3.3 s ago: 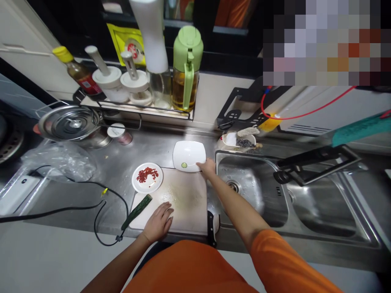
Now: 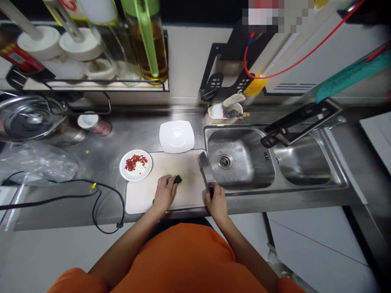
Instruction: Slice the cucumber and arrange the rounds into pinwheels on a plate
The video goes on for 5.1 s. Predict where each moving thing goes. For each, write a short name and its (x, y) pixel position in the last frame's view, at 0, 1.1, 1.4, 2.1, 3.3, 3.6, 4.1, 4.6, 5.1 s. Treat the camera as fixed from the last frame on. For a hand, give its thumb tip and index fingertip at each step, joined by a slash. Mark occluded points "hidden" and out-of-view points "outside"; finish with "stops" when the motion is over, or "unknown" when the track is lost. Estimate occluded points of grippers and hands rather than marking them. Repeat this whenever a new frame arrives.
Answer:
black-handled kitchen knife: (208, 175) (189, 175) (189, 174) (192, 184) (192, 182) (192, 181) (189, 178) (187, 176) (187, 174)
right hand: (210, 192)/(210, 183) (195, 185)/(190, 183) (195, 183)/(188, 179) (201, 198)/(193, 191) (200, 198)/(193, 194) (200, 196)/(193, 194) (197, 193)/(191, 193) (195, 189)/(189, 190) (195, 189)/(189, 188)

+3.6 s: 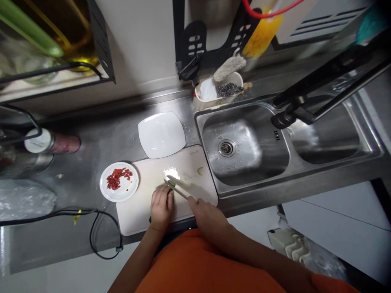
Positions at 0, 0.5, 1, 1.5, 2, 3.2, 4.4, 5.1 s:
black-handled kitchen knife: (186, 195) (182, 193) (180, 190) (181, 186) (187, 198) (182, 192) (187, 199) (185, 196)
right hand: (200, 207)/(192, 205) (196, 205)/(190, 204) (193, 200)/(187, 200) (194, 198)/(187, 196) (203, 210)/(194, 207) (195, 203)/(189, 202) (203, 212)/(194, 209) (200, 209)/(192, 207)

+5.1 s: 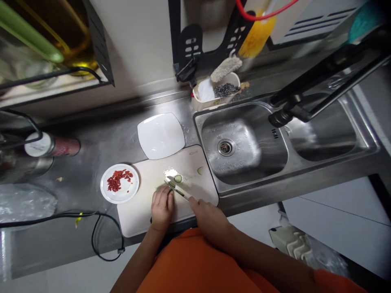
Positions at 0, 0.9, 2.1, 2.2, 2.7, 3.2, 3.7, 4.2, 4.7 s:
black-handled kitchen knife: (186, 196) (180, 188) (186, 198) (186, 198) (184, 195) (179, 189) (181, 185) (187, 198) (186, 199)
right hand: (201, 208)/(193, 207) (190, 198)/(185, 198) (203, 212)/(195, 208) (203, 211)/(195, 208) (199, 206)/(191, 204) (190, 199)/(186, 200) (195, 198)/(186, 192) (202, 210)/(194, 207) (202, 209)/(194, 208)

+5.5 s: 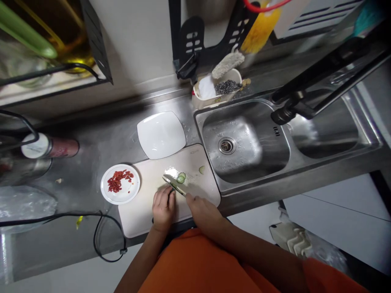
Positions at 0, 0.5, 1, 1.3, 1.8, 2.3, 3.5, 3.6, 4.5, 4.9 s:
black-handled kitchen knife: (183, 192) (180, 187) (187, 196) (188, 199) (187, 198) (183, 192) (187, 198) (187, 198) (184, 195) (181, 190)
right hand: (195, 202)/(189, 200) (191, 197)/(185, 196) (203, 208)/(196, 206) (204, 210)/(196, 208) (201, 208)/(194, 206) (196, 203)/(189, 202) (202, 209)/(196, 208) (203, 209)/(195, 208) (199, 207)/(191, 205) (192, 201)/(187, 200)

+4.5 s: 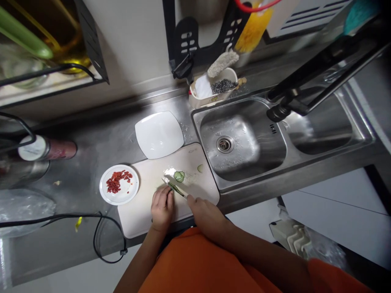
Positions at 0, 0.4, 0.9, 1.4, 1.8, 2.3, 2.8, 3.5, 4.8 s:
long dark green cucumber: (162, 203) (162, 203) (162, 203) (162, 204) (162, 204) (162, 203) (162, 203) (162, 205) (138, 230)
black-handled kitchen knife: (183, 194) (180, 189) (180, 186) (186, 194) (186, 196) (184, 193) (181, 191) (178, 187) (208, 190)
left hand: (171, 194)/(172, 187) (171, 193)/(172, 187) (171, 194)/(172, 186) (171, 193)/(172, 187) (171, 193)/(171, 188) (171, 193)/(171, 188) (171, 193)/(172, 188) (171, 196)/(171, 187) (182, 179)/(180, 177)
right hand: (198, 205)/(190, 203) (191, 199)/(186, 199) (193, 197)/(185, 192) (199, 206)/(193, 204) (200, 208)/(193, 207) (198, 206)/(191, 204) (194, 202)/(188, 201) (190, 196)/(184, 194) (210, 196)/(202, 190)

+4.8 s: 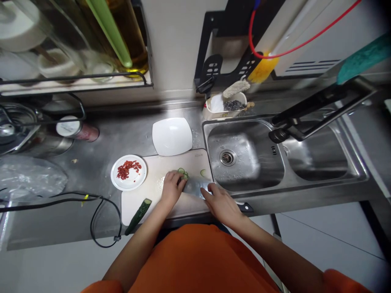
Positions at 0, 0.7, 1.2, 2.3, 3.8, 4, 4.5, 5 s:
long dark green cucumber: (139, 216) (126, 205) (124, 202) stops
black-handled kitchen knife: (208, 192) (206, 194) (207, 188) (189, 190) (183, 194) (183, 193) (193, 198) (193, 197)
single cucumber round: hidden hidden hidden (168, 183) (167, 182) (167, 182) (159, 183) (148, 187)
left hand: (185, 178)/(184, 176) (137, 203)/(135, 193) (171, 190)/(170, 181) (166, 184)/(165, 178) (166, 185)/(165, 180) (166, 185)/(165, 180) (157, 185)/(158, 185) (148, 187)/(150, 187)
right hand: (209, 197)/(202, 192) (215, 203)/(207, 195) (218, 199)/(211, 192) (198, 200)/(193, 195) (196, 206)/(189, 203) (195, 206)/(189, 202) (210, 213)/(200, 208) (211, 211)/(200, 205)

